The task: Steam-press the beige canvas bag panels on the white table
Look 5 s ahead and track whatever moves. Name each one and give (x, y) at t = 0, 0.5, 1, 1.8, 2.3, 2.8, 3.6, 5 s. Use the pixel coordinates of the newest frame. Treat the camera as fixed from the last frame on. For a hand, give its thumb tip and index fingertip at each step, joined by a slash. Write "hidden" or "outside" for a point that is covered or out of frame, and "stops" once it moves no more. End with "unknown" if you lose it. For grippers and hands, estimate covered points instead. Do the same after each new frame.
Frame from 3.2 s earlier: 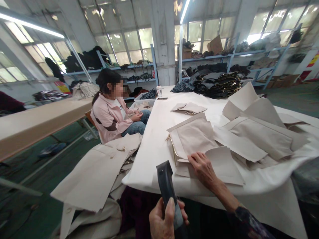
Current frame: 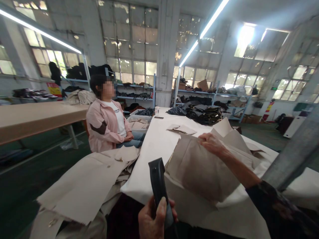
black handheld tool with hose: (159, 184) (148, 201) (161, 204) (159, 191) (170, 187) (156, 190) (155, 197) (168, 182)
beige canvas panel with pocket: (200, 167) (183, 163) (180, 171) (183, 170) (185, 169) (182, 169) (179, 168) (185, 170)
left hand: (168, 195)/(172, 204) (157, 215)/(162, 226) (167, 212)/(172, 227) (164, 189)/(167, 201) (174, 187)/(176, 201) (162, 193)/(164, 206) (160, 201)/(163, 218) (173, 176)/(173, 192)
right hand: (202, 142)/(202, 146) (176, 174)/(174, 177) (184, 193)/(177, 186) (185, 195)/(179, 187) (185, 194)/(180, 187) (168, 186)/(165, 184) (176, 185)/(175, 186) (180, 189)/(175, 184)

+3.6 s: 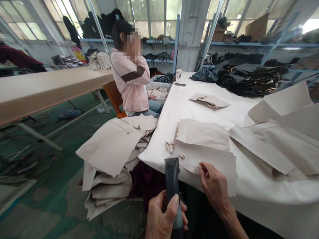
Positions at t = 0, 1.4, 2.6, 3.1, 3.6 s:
black handheld tool with hose: (172, 181) (192, 171) (182, 162) (177, 171) (167, 169)
beige canvas panel with pocket: (204, 150) (218, 153) (221, 149) (217, 149) (212, 147)
left hand: (179, 190)/(182, 205) (201, 165)/(197, 182) (191, 157)/(187, 171) (184, 172)/(184, 187) (173, 174)/(173, 190)
right hand: (199, 168)/(198, 168) (203, 172)/(197, 164) (204, 173)/(196, 166) (189, 160)/(186, 153) (209, 148)/(206, 142)

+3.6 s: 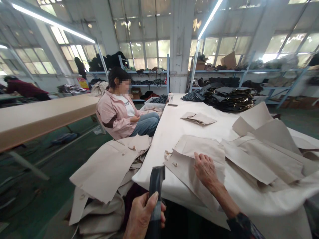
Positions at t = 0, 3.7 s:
black handheld tool with hose: (156, 187) (169, 177)
beige canvas panel with pocket: (197, 163) (175, 130)
beige canvas panel with pocket: (262, 159) (218, 159)
left hand: (160, 190)/(162, 208) (167, 148)/(174, 157)
right hand: (197, 164)/(194, 158) (208, 175)/(202, 165)

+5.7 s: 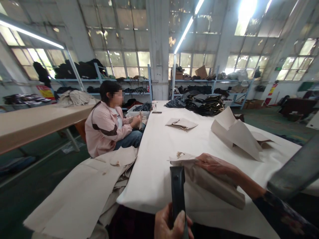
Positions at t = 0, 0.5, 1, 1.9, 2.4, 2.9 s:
black handheld tool with hose: hidden (172, 181) (184, 179) (186, 173) (191, 178) (188, 185)
beige canvas panel with pocket: hidden (213, 185) (214, 189) (217, 188) (219, 191) (222, 195)

